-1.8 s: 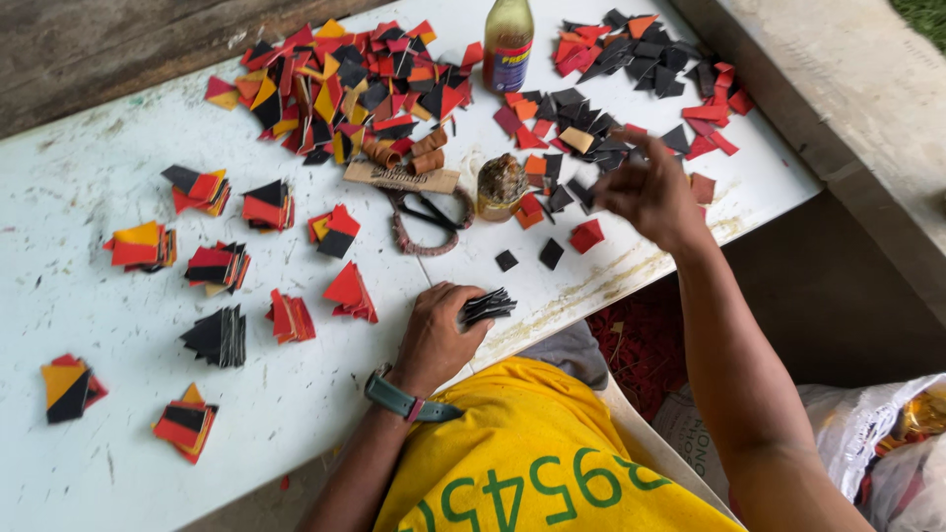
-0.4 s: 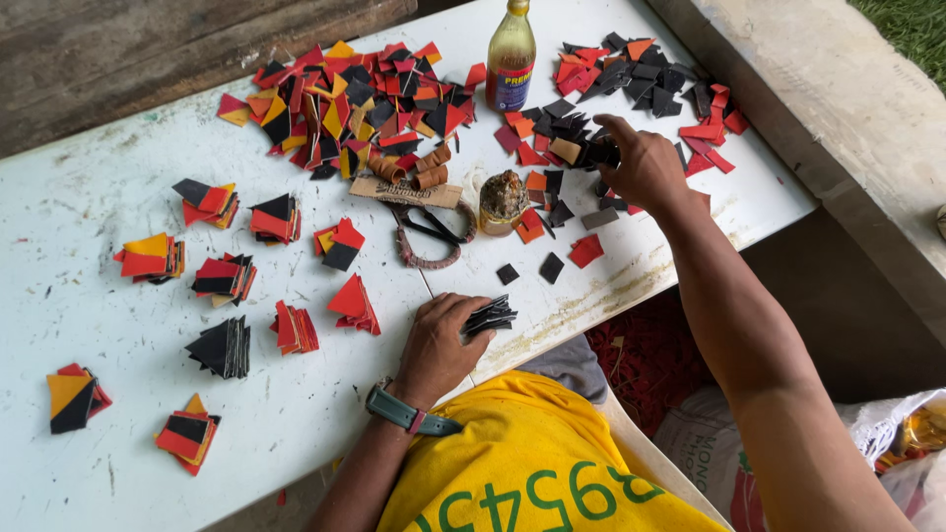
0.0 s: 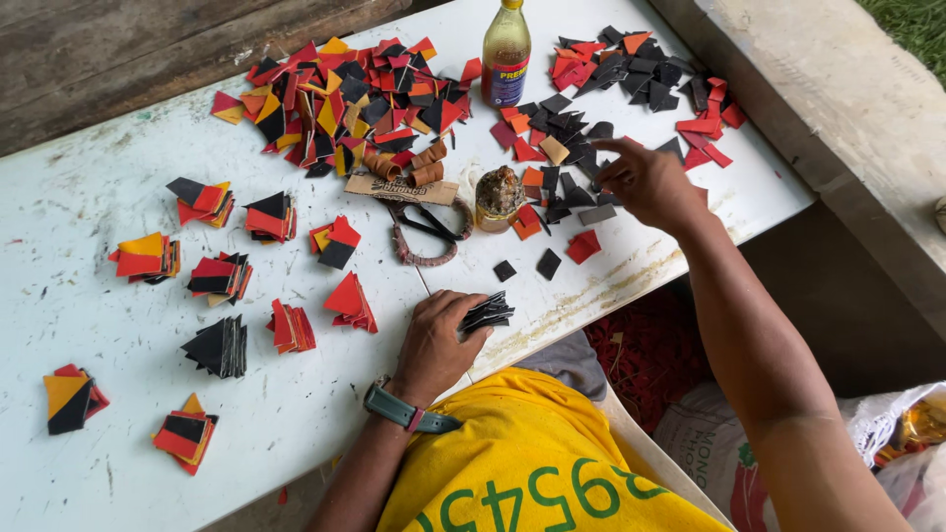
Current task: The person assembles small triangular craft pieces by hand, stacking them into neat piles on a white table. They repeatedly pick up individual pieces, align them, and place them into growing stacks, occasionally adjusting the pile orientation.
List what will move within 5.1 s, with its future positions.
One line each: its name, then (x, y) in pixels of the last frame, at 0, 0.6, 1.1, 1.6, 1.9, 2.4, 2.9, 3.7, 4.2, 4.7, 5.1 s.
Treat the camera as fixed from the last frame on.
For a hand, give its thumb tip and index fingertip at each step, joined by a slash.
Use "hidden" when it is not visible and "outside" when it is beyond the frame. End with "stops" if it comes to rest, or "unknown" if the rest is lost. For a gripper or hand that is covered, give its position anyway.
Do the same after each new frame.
small black leather piece: hidden hidden hidden (513, 268) (496, 302) hidden hidden hidden hidden hidden hidden
small black leather piece: hidden hidden hidden hidden hidden hidden hidden (608, 157) (584, 205) (496, 297) hidden
right hand: (608, 181)/(599, 140) (537, 272)/(514, 224) (583, 188)/(588, 152) (548, 268)/(535, 225) (506, 293)/(485, 256) (591, 183)/(587, 146) (659, 154)/(658, 117) (622, 168)/(629, 109) (592, 217)/(590, 141) (507, 294)/(472, 248) (507, 292)/(475, 248)

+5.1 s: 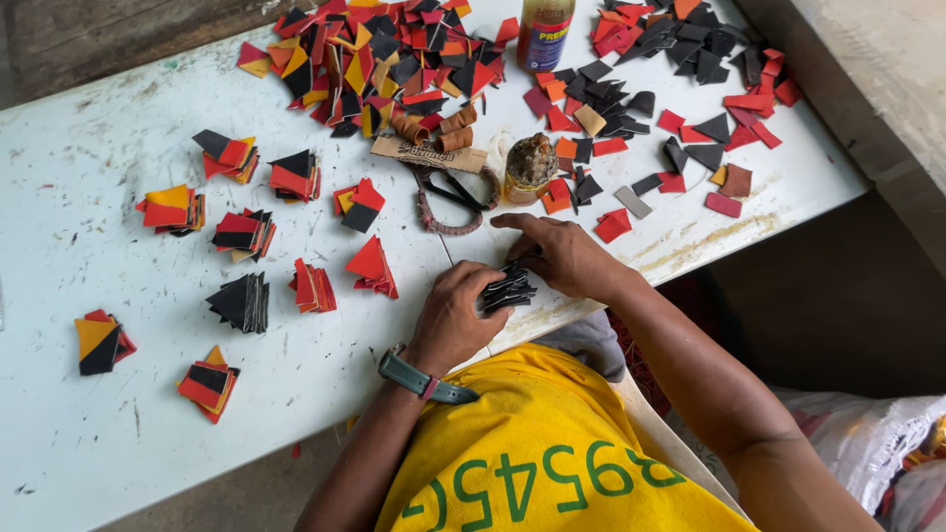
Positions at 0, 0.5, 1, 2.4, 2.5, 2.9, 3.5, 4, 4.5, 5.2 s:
small black leather piece: hidden hidden hidden hidden hidden hidden hidden (528, 241) (509, 271) hidden
right hand: (525, 268)/(495, 221) (527, 271)/(499, 227) (630, 131)/(642, 77) (608, 136)/(624, 88) (590, 143)/(609, 68) (619, 97)/(617, 58) (620, 176)/(610, 124) (537, 244)/(497, 195) (501, 263)/(467, 217) (507, 186)/(536, 92)

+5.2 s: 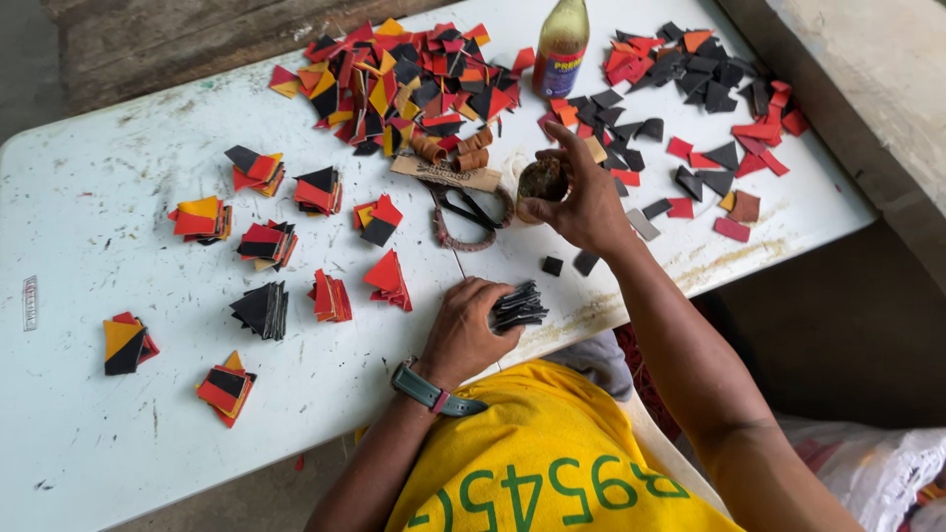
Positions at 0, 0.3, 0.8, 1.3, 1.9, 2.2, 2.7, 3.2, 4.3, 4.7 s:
stack of black leather pieces: (517, 307) (520, 309) (530, 308) (537, 310) (537, 305) (533, 306) (487, 286) (482, 285) (481, 251) (486, 246)
glue-crusted jar lid: (544, 180) (565, 171) (701, 225) (734, 235) (703, 234) stops
left hand: (518, 324)/(511, 289) (520, 327)/(514, 292) (527, 328)/(521, 291) (521, 325)/(516, 301) (521, 325)/(516, 296) (521, 324)/(515, 300) (462, 294)/(492, 268) (451, 291)/(485, 263) (466, 265)/(489, 245) (473, 267)/(495, 243)
right hand: (524, 209)/(554, 122) (549, 188)/(585, 115) (674, 251)/(714, 180) (646, 255)/(674, 185) (547, 242)/(531, 208) (546, 242)/(531, 211) (575, 243)/(564, 195) (591, 258)/(590, 182) (499, 290)/(520, 242) (502, 290)/(542, 240)

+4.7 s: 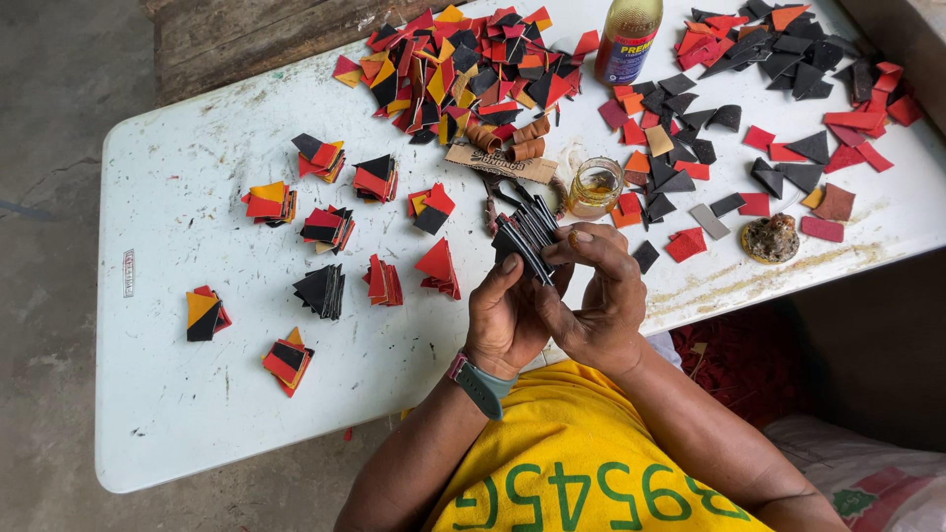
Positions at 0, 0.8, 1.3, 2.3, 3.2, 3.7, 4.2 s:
stack of black leather pieces: (528, 239) (543, 283) (542, 279) (517, 270) (519, 273) (526, 279) (527, 282)
left hand: (515, 260)/(539, 236) (521, 292)/(547, 268) (512, 287)/(536, 259) (492, 281)/(518, 251) (492, 282)/(520, 248) (497, 287)/(529, 248) (498, 292)/(530, 253)
right hand: (541, 284)/(584, 235) (572, 309)/(559, 246) (567, 339)/(545, 288) (635, 275)/(612, 224) (585, 345)/(557, 293) (581, 331)/(562, 270) (602, 341)/(562, 281)

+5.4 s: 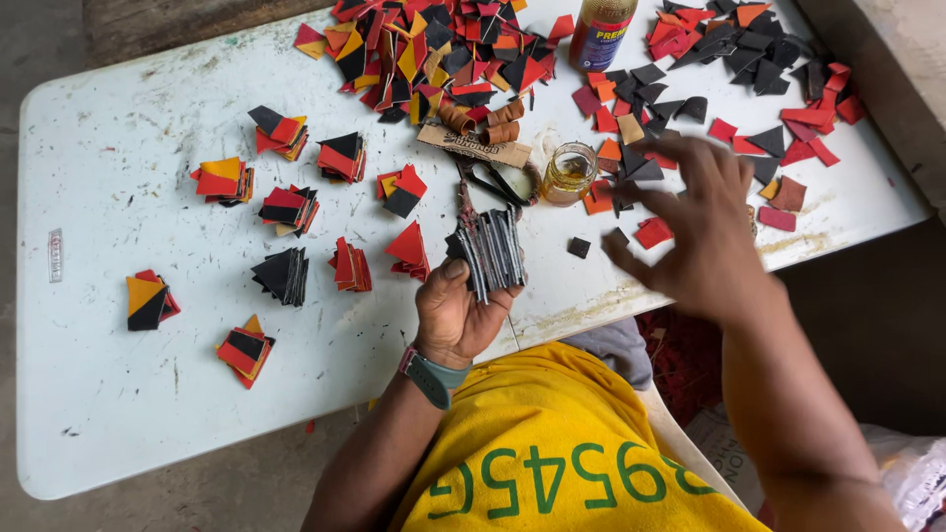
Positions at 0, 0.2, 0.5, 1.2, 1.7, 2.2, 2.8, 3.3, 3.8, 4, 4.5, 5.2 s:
stack of black leather pieces: (489, 253) (480, 253) (480, 254) (514, 259) (491, 254) (495, 260) (519, 256) (511, 256) stops
left hand: (458, 266)/(490, 228) (450, 265)/(478, 230) (451, 266)/(479, 232) (490, 266)/(513, 236) (469, 266)/(489, 236) (467, 270)/(490, 238) (492, 267)/(521, 231) (483, 262)/(509, 231) (478, 268)/(506, 230) (483, 267)/(512, 233) (481, 266)/(512, 227) (479, 274)/(513, 233)
right hand: (603, 239)/(605, 189) (599, 219)/(575, 177) (590, 220)/(567, 189) (566, 288)/(540, 208) (616, 212)/(594, 153) (594, 219)/(565, 184) (583, 296)/(552, 238) (584, 341)/(542, 285) (572, 343)/(555, 285) (560, 303)/(548, 256) (576, 353)/(549, 293) (561, 327)/(561, 279)

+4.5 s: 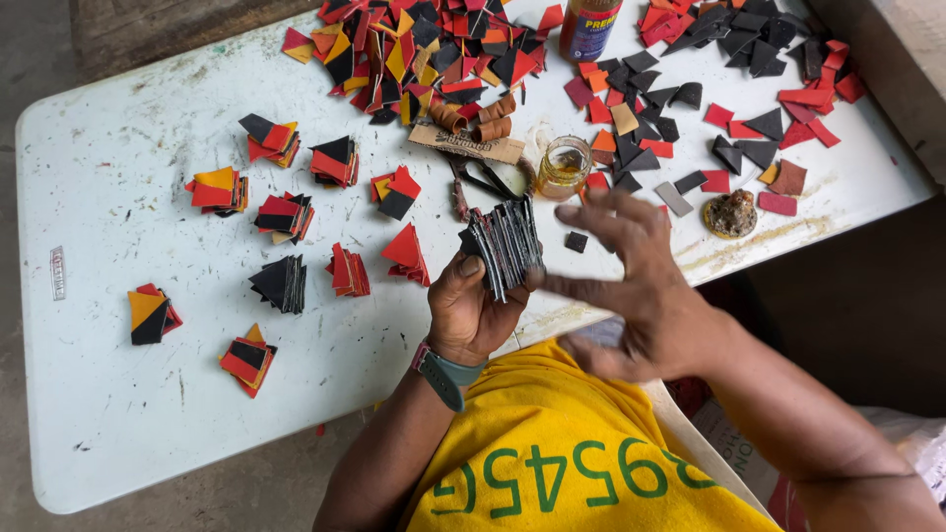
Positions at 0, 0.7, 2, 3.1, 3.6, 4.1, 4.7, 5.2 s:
stack of black leather pieces: (503, 248) (502, 255) (500, 266) (518, 293) (538, 310) (536, 303) (505, 271) (512, 270)
left hand: (475, 261)/(505, 221) (472, 270)/(507, 227) (465, 284)/(510, 231) (486, 308)/(528, 267) (504, 320)/(537, 280) (506, 318)/(544, 280) (478, 282)/(506, 246) (490, 280)/(515, 245)
right hand: (571, 347)/(542, 287) (556, 321)/(554, 272) (571, 365)/(549, 296) (565, 273)/(541, 176) (582, 299)/(562, 206) (587, 285)/(574, 224) (592, 191)/(580, 164) (585, 202)/(568, 160)

